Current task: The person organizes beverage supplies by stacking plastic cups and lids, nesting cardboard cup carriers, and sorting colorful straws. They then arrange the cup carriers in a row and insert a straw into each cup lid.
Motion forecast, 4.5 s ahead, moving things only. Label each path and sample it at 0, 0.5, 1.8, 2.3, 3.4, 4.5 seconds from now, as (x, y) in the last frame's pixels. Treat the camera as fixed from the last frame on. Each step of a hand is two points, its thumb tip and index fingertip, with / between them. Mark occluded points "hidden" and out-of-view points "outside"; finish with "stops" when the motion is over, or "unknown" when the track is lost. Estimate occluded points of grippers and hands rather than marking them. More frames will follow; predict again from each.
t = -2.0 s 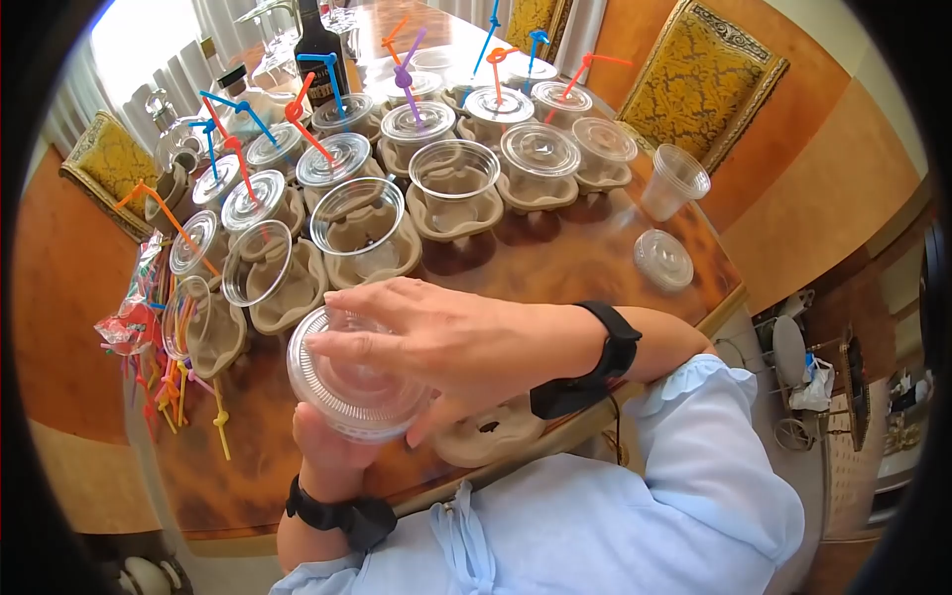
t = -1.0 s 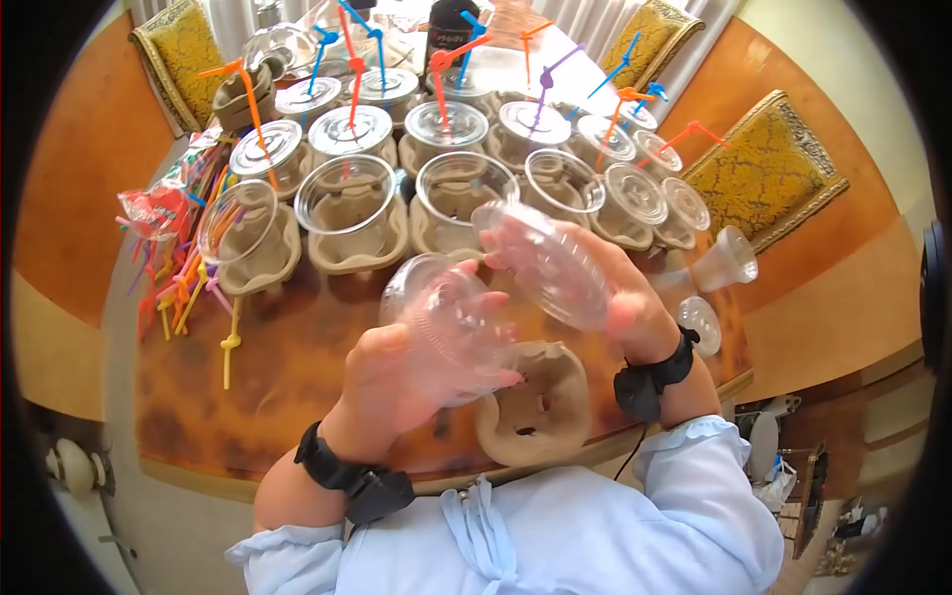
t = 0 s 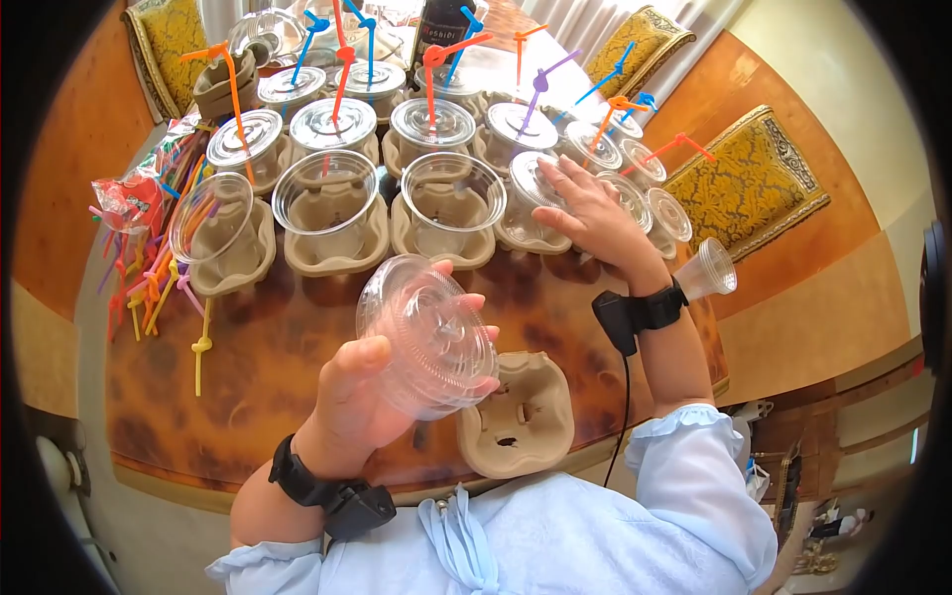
clear plastic lid: (541, 180) (539, 187) (545, 194) (545, 194) (545, 194) (512, 188)
clear plastic lid: (433, 335) (440, 334) (507, 176) (442, 185) (456, 192) (456, 192)
clear plastic lid: (418, 339) (428, 341) (403, 330) (391, 323) stops
left hand: (375, 339)/(451, 266) (384, 331)/(455, 270) (353, 301)/(438, 264) (349, 291)/(414, 261) (343, 289)/(429, 262) (356, 297)/(425, 262)
right hand: (535, 217)/(544, 161) (530, 225)/(521, 175) (496, 287)/(487, 141) (431, 238)/(425, 168) (537, 225)/(538, 151) (540, 210)/(531, 178)

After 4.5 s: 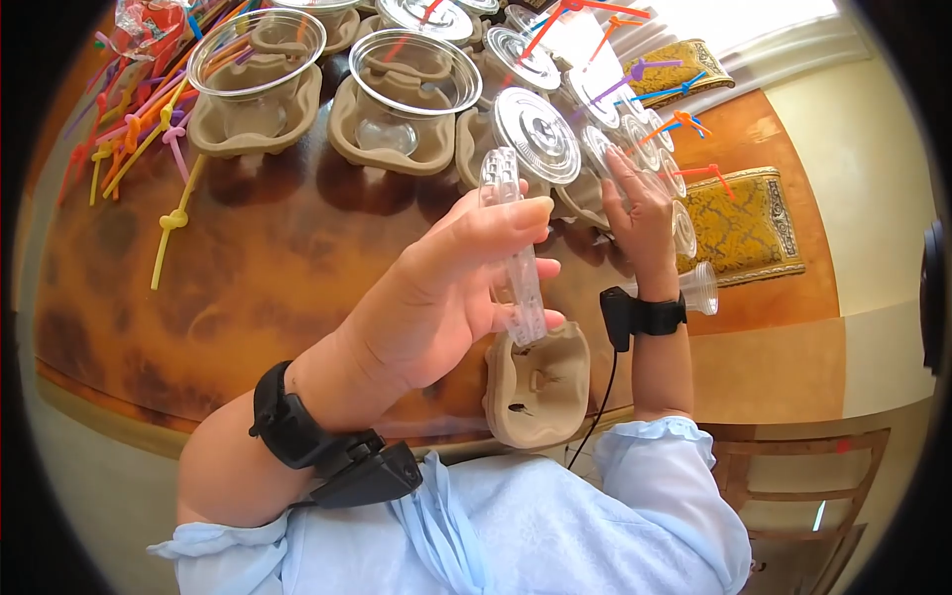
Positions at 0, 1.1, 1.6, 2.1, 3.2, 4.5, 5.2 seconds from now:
clear plastic lid: (599, 152) (597, 151) (620, 175) stops
clear plastic lid: (516, 245) (534, 249) (504, 247) (486, 239) (405, 79) (421, 76) (421, 76)
clear plastic lid: (507, 248) (523, 252) (499, 251) (424, 255) (337, 207) (244, 56) (260, 55)
left hand: (515, 194)/(541, 188) (524, 202)/(542, 189) (521, 202)/(550, 194) (399, 205)/(502, 193) (240, 114)/(405, 128) (149, 97)/(193, 66) (255, 139)/(268, 59)
right hand: (608, 182)/(611, 150) (612, 184)/(610, 151) (597, 258)/(651, 157) (533, 342)/(545, 110) (418, 102)/(436, 7) (228, 121)/(207, 56) (622, 206)/(638, 147)

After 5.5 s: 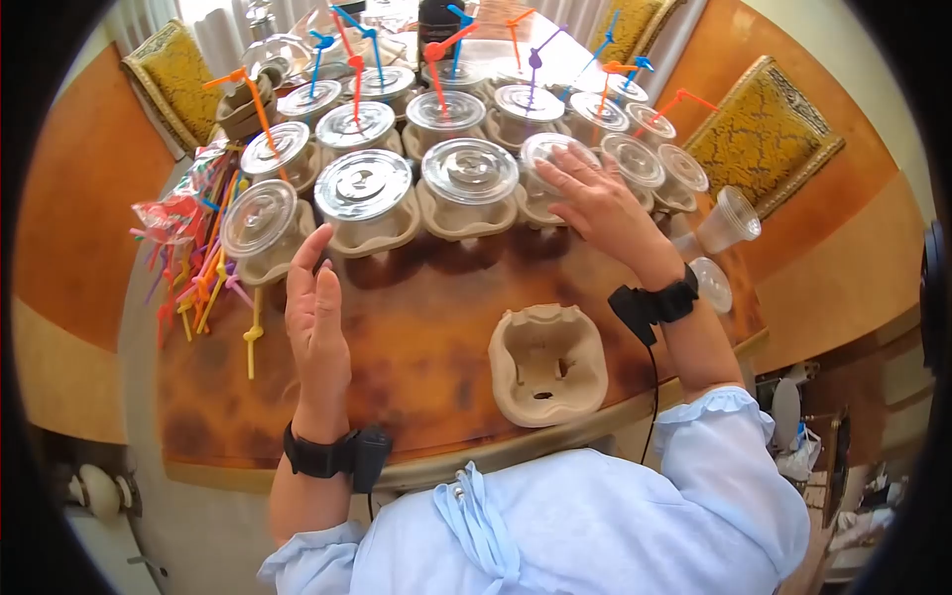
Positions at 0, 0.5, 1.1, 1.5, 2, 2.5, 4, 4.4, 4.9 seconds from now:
left hand: (316, 269)/(315, 227) (281, 271)/(291, 235) (281, 275)/(294, 238) (299, 280)/(311, 248) (144, 386)/(188, 371) (140, 357)/(169, 351) (162, 326)/(192, 326) (164, 327)/(192, 328) (154, 375)/(188, 353)
right hand: (552, 212)/(536, 160) (481, 215)/(453, 157) (554, 187)/(527, 156) (555, 204)/(527, 152) (194, 277)/(176, 281) (217, 269)/(203, 266) (217, 266)/(221, 265) (205, 261)/(200, 265) (126, 206)/(122, 198)

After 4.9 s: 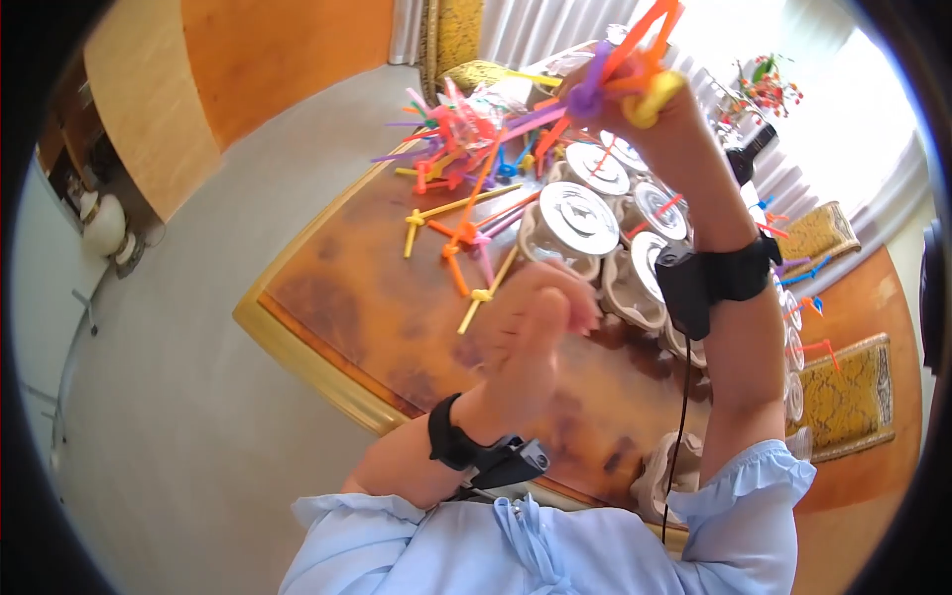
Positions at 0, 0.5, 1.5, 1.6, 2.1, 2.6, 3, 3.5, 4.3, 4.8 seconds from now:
yellow knotted straw: (640, 98) (723, 303) (684, 160) (663, 147) (629, 154) (613, 183) stops
pink knotted straw: (558, 113) (680, 364) (555, 254) (554, 249) (574, 241) (641, 258) (777, 245) (730, 229) (680, 240) (680, 240)
orange knotted straw: (625, 67) (695, 290) (519, 214) (518, 211) (538, 210) (609, 233) (602, 235) (636, 242) (796, 325) (793, 296)
red knotted straw: hidden (700, 246) (499, 145) (505, 149) (522, 136) (613, 171) (598, 170) (628, 189) (738, 253) (715, 251)
purple knotted straw: (580, 101) (674, 340) (527, 271) (526, 269) (538, 271) (582, 285) (591, 294) (599, 296) (696, 324) (677, 327)
left hand: (541, 294)/(585, 309) (659, 338)/(653, 275) (553, 255)/(568, 264) (549, 250)/(571, 258) (572, 254)/(587, 257) (624, 299)/(628, 301) (623, 296)/(632, 300) (631, 301)/(644, 301) (720, 345)/(719, 342) (698, 345)/(701, 345)
right hand: (577, 112)/(573, 99) (682, 354)/(669, 347) (698, 141)/(693, 148) (672, 132)/(669, 139) (631, 140)/(633, 146) (656, 279)/(648, 264) (790, 224)/(777, 219) (735, 210)/(727, 211) (807, 322)/(796, 318) (799, 295)/(792, 294)

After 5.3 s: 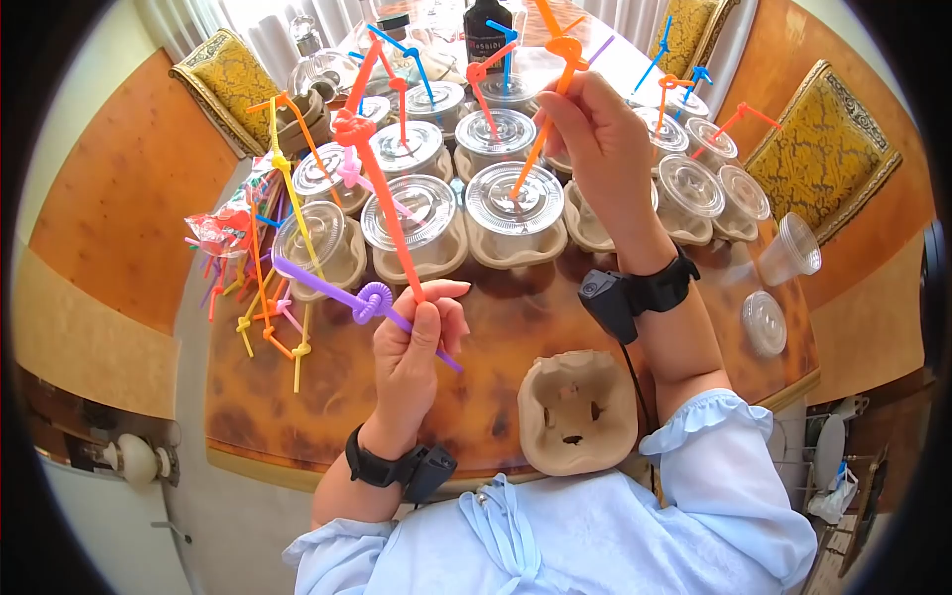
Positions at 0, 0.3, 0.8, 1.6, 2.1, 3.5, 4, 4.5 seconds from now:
orange knotted straw: (553, 104) (534, 117) (489, 145) stops
red knotted straw: (379, 186) (398, 184) (437, 181) (690, 92) (616, 124) stops
purple knotted straw: (372, 303) (380, 304) (390, 304) (382, 295) (394, 297) (749, 131) (723, 140) (700, 147)
left hand: (427, 303)/(460, 286) (434, 306)/(467, 288) (448, 310)/(477, 292) (442, 310)/(478, 302) (460, 315)/(488, 306) (548, 453)/(550, 332) (538, 419)/(526, 321) (314, 341)/(289, 333)
right hand: (541, 98)/(552, 110) (510, 127)/(534, 129) (510, 204)/(526, 179) (669, 75)/(670, 89) (600, 136)/(615, 142) (743, 101)/(737, 111) (702, 184)/(713, 163) (711, 267)/(710, 254)

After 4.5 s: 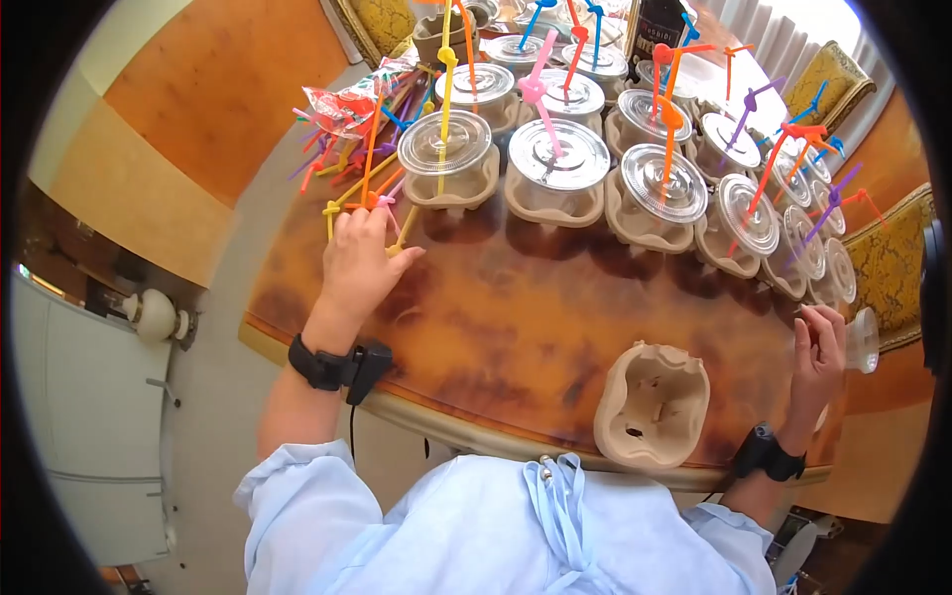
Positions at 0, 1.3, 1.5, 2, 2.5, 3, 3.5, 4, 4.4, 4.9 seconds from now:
yellow knotted straw: (399, 242) (770, 319) (919, 278) (880, 244) (860, 253) stops
cardboard cup carrier: (652, 406) (652, 406) (652, 406) (652, 406) (652, 406) (641, 358) (625, 328) (704, 337) (790, 350) (794, 341)
cardboard cup carrier: hidden hidden hidden hidden hidden hidden (616, 329) (627, 325) (639, 336) (640, 342)
cardboard cup carrier: hidden hidden hidden hidden hidden hidden (602, 330) (612, 326) (624, 334) (624, 340)
left hand: (412, 248)/(389, 231) (666, 380)/(669, 345) (621, 352)/(623, 325) (587, 342)/(599, 315) (588, 404)/(617, 316) (614, 414)/(636, 284) (620, 392)/(624, 265) (625, 375)/(617, 256) (625, 380)/(623, 264) (624, 393)/(626, 270)
right hand: (803, 323)/(806, 311) (804, 327)/(817, 316) (910, 272)/(913, 274) (872, 246)/(874, 251) (819, 351)/(846, 321) (633, 437)/(641, 402) (621, 403)/(627, 367) (725, 386)/(730, 372) (794, 387)/(794, 379) (765, 400)/(790, 370)

